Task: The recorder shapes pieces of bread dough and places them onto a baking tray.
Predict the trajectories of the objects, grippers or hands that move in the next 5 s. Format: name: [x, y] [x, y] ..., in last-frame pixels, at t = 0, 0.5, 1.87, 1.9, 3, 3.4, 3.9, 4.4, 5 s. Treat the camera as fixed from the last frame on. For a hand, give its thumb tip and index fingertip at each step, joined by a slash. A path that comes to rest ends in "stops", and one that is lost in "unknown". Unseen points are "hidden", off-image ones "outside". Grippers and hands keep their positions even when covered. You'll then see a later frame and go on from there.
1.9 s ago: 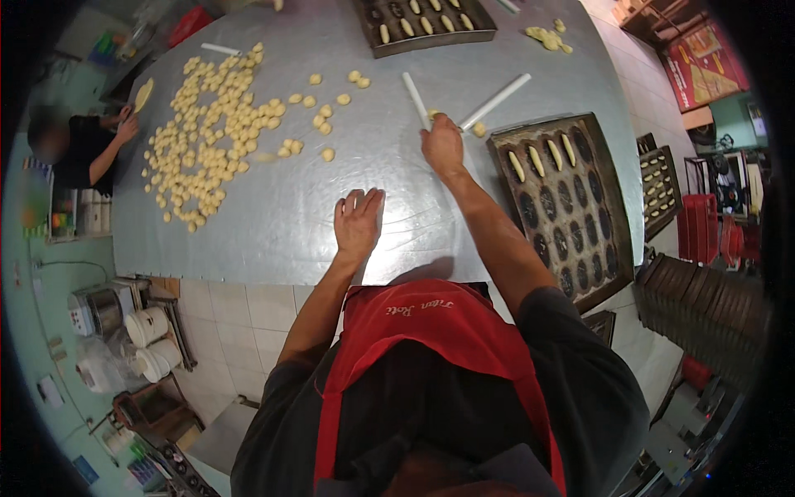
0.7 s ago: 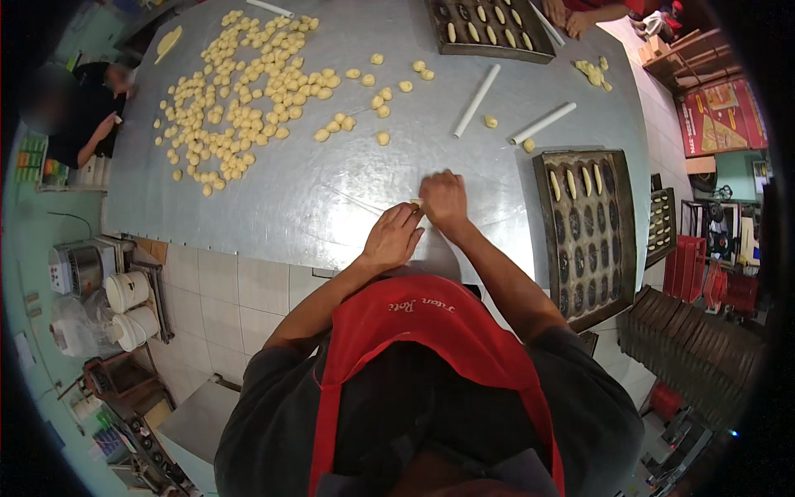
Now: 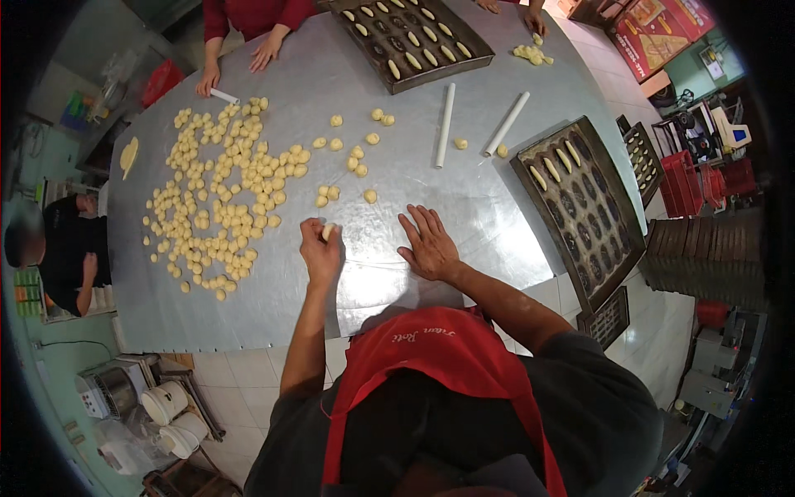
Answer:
white rolling pin: [445, 125] [445, 125] [432, 129] [429, 141] [425, 115] stops
piece of yellow dough: [422, 246] [423, 247] [580, 143] stops
piece of yellow dough: [328, 231] [354, 285] [432, 247] [430, 247] [433, 251] [449, 243] [470, 234] [492, 224] [536, 215]
piece of yellow dough: hidden hidden hidden hidden hidden hidden hidden [310, 249] [403, 260]
left hand: [335, 225]/[326, 225] [356, 279]/[356, 268] [431, 248]/[427, 238] [433, 247]/[429, 235] [427, 252]/[419, 230] [410, 267]/[407, 258] [264, 224]/[261, 236] [312, 246]/[306, 241] [406, 259]/[404, 251]
right hand: [399, 245]/[402, 213] [428, 255]/[424, 233] [430, 159]/[435, 144] [430, 171]/[432, 155] [440, 246]/[426, 231] [406, 235]/[400, 218] [401, 248]/[404, 214] [497, 233]/[498, 220] [451, 138]/[448, 116]

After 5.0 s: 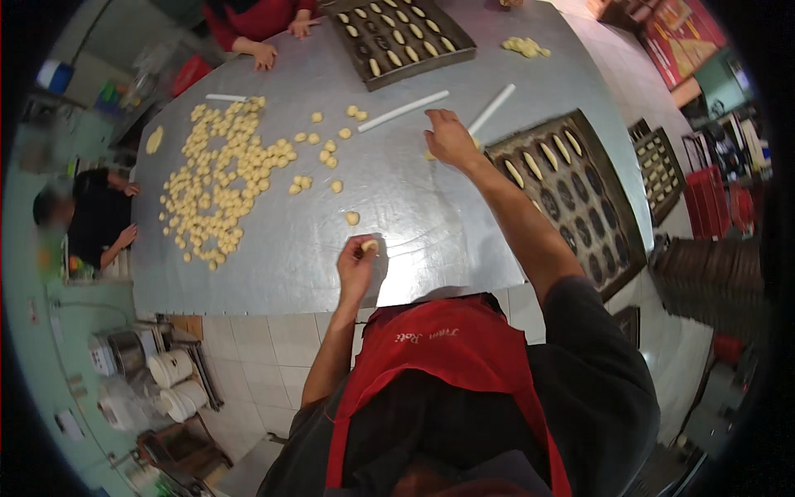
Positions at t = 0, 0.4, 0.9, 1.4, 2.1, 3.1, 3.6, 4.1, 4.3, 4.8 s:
white rolling pin: [404, 111] [413, 122] [418, 231] [428, 214] [435, 173] [435, 173] [427, 164] [405, 229] [415, 246] [428, 165]
piece of yellow dough: [510, 217] [541, 216] stops
piece of yellow dough: [369, 247] [409, 249] [404, 240] [406, 243] hidden [582, 203] [555, 207] stops
piece of yellow dough: hidden hidden hidden hidden hidden [285, 216] [415, 233] [404, 232] [409, 234] [401, 248]
left hand: [373, 247]/[372, 239] [411, 250]/[406, 235] [394, 235]/[375, 205] [405, 252]/[390, 225] [319, 270]/[311, 255] [284, 215]/[283, 210] [410, 239]/[410, 223] [390, 215]/[375, 186] [411, 264]/[404, 234] [414, 271]/[410, 249]
right hand: [428, 132]/[426, 111] [411, 123]/[410, 119] [418, 240]/[412, 229] [428, 227]/[423, 212] [397, 277]/[393, 244] [576, 196]/[591, 191] [422, 188]/[433, 172] [417, 225]/[413, 204] [434, 252]/[433, 236] [421, 239]/[413, 223]

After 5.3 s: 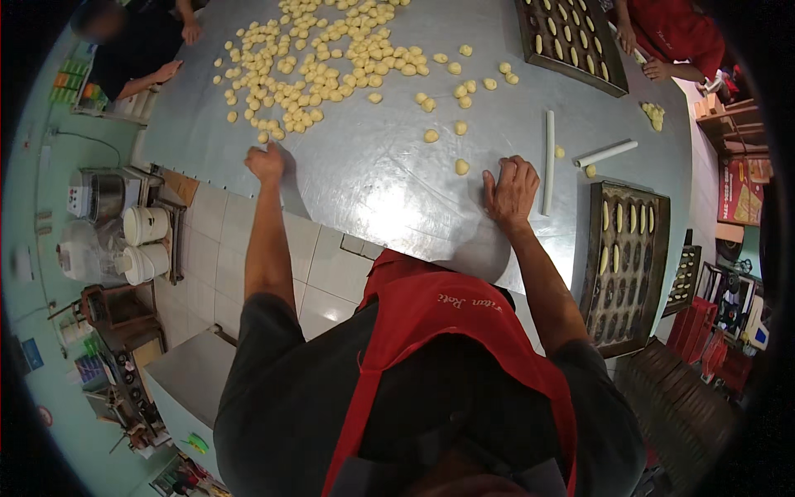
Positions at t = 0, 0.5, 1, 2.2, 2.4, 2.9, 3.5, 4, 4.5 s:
white rolling pin: [549, 162] [549, 162] [549, 162] [500, 196] [502, 232] [548, 157] stops
piece of yellow dough: [505, 221] [525, 222] [628, 255] stops
piece of yellow dough: hidden [384, 167] [435, 189] [500, 205] [498, 212] [492, 219] [584, 231] [649, 243] [639, 256]
piece of yellow dough: [430, 135] [430, 135] [430, 135] [430, 135] [430, 135] [430, 135] [431, 136] [455, 160] [504, 214]
left hand: [270, 142]/[257, 146] [386, 165]/[382, 159] [436, 186]/[435, 177] [489, 171]/[490, 136] [482, 234]/[490, 205] [487, 250]/[494, 228] [434, 143]/[427, 129] [451, 159]/[446, 154] [494, 210]/[496, 195]
right hand: [482, 180]/[500, 155] [525, 234]/[531, 224] [616, 263]/[626, 260] [509, 203]/[514, 181] [503, 239]/[511, 221] [504, 222]/[497, 204] [471, 213]/[484, 186] [644, 246]/[658, 243] [540, 164]/[552, 160]

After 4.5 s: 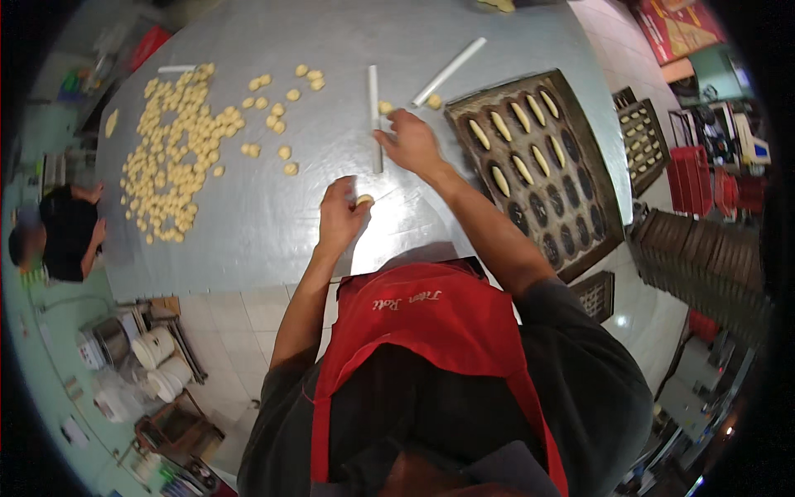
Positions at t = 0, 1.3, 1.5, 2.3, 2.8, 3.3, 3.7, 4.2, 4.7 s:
white rolling pin: [375, 118] [375, 118] [375, 118] [375, 118] [375, 118] [381, 182] [377, 216] [380, 120] [380, 120]
piece of yellow dough: [364, 201] [360, 212] [370, 204] [412, 171] [550, 144] [573, 146] stops
piece of yellow dough: hidden hidden hidden [229, 200] [292, 223] [334, 210] [366, 201] [372, 205] hidden
left hand: [362, 200]/[356, 185] [372, 243]/[369, 221] [322, 230]/[315, 216] [236, 196]/[229, 195] [285, 221]/[287, 213] [373, 223]/[360, 194] [362, 217]/[347, 188] [374, 241]/[368, 217] [233, 209]/[228, 204]
right hand: [378, 131]/[390, 118] [375, 207]/[364, 192] [345, 220]/[339, 188] [428, 179]/[430, 171] [551, 143]/[559, 127] [397, 187]/[394, 172] [386, 216]/[383, 191] [391, 229]/[376, 213] [344, 218]/[339, 184]

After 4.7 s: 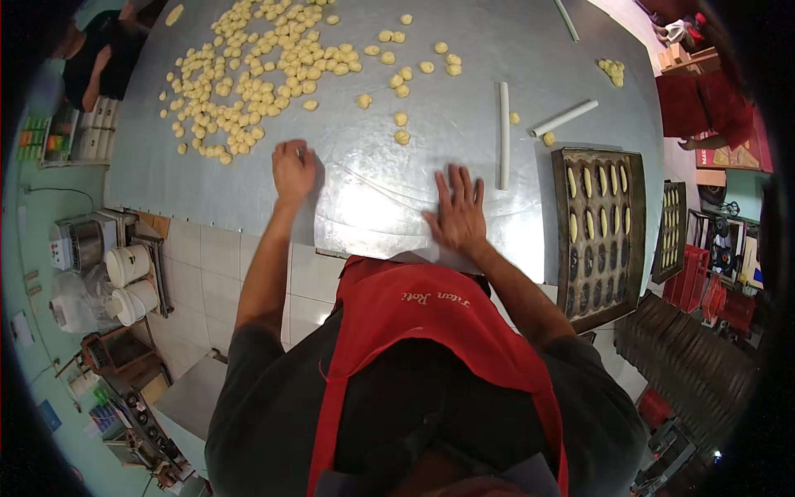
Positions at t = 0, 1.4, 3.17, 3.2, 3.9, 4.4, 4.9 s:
white rolling pin: [504, 134] [505, 132] [506, 130] [506, 130] [506, 130] [475, 154] [458, 215]
piece of yellow dough: hidden [480, 198] [448, 212] [453, 213] [603, 263] [597, 268] [597, 268]
piece of yellow dough: [402, 137] [402, 137] [403, 156] [397, 155] [389, 181] [455, 199] [450, 193]
left hand: [306, 150]/[301, 143] [456, 214]/[466, 197] [408, 157]/[402, 145] [403, 161]/[398, 149] [385, 180]/[386, 168] [446, 217]/[451, 191] [436, 203]/[439, 174]
right hand: [431, 207]/[444, 175] [500, 158]/[510, 146] [443, 213]/[452, 195] [450, 220]/[457, 201] [595, 263]/[608, 250] [484, 174]/[487, 161] [460, 219]/[462, 202]

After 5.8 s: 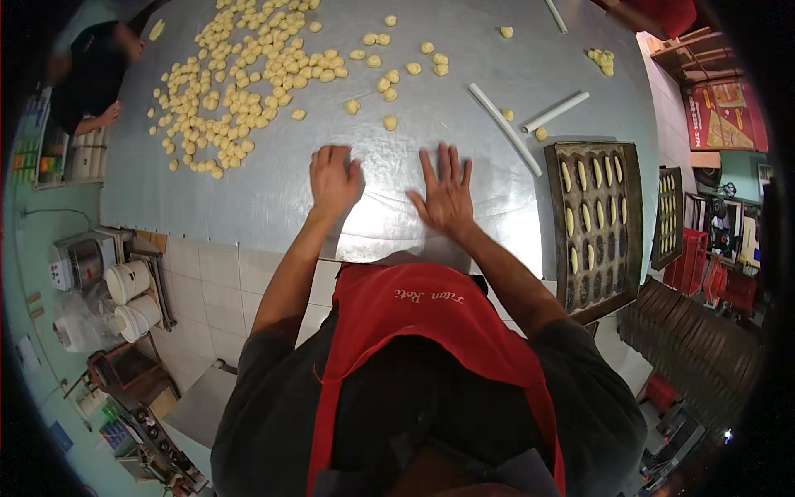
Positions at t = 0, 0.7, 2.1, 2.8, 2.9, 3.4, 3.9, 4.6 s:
white rolling pin: [506, 128] [506, 128] [463, 220] [494, 126] [494, 126] [494, 126] [494, 126] [483, 111]
piece of yellow dough: [491, 203] [555, 209] [604, 251] stops
piece of yellow dough: [390, 123] [371, 168] [442, 194] [442, 203] [442, 204] [441, 210] [647, 236] [620, 254]
piece of yellow dough: [390, 94] [390, 94] [390, 94] [390, 94] [390, 94] [390, 117] [372, 177] [450, 190]
left hand: [355, 162]/[348, 151] [376, 169]/[370, 154] [435, 235]/[445, 205] [416, 212]/[418, 202] [383, 183]/[383, 172] [394, 116]/[385, 110] [364, 172]/[360, 165] [433, 209]/[441, 191]
right hand: [411, 189]/[427, 150] [553, 223]/[560, 215] [460, 226]/[464, 202] [421, 196]/[424, 172] [416, 224]/[425, 185] [446, 221]/[452, 193] [643, 245]/[650, 243] [481, 133]/[486, 127]

